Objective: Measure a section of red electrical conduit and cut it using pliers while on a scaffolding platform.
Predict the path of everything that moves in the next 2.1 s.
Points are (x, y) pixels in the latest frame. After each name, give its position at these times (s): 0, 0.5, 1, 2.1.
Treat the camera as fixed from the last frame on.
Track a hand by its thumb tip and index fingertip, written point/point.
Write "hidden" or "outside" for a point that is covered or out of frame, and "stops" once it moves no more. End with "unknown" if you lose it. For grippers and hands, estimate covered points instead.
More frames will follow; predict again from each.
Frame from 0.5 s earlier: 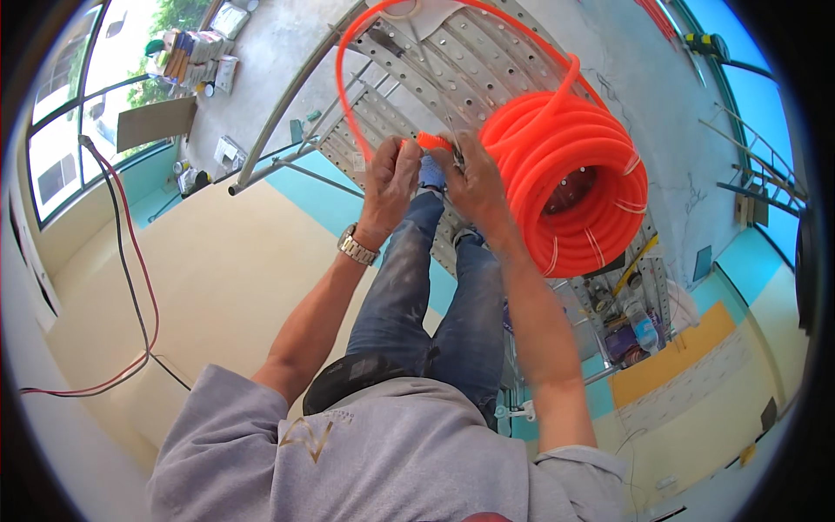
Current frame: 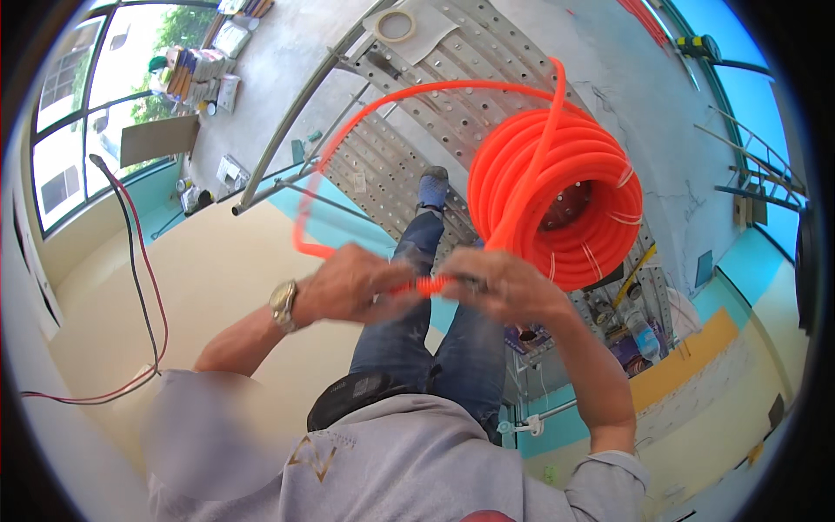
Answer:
red corrugated conduit: (428, 284) (436, 298) (457, 265) (497, 279)
metal pliers: (470, 283) (479, 301) (478, 274) (517, 340)
left hand: (412, 301)/(395, 290) (410, 289)/(407, 290) (452, 273)/(451, 262) (482, 251)/(496, 257)
right hand: (447, 297)/(442, 276) (451, 311)/(450, 287) (458, 273)/(468, 255) (487, 354)/(496, 342)

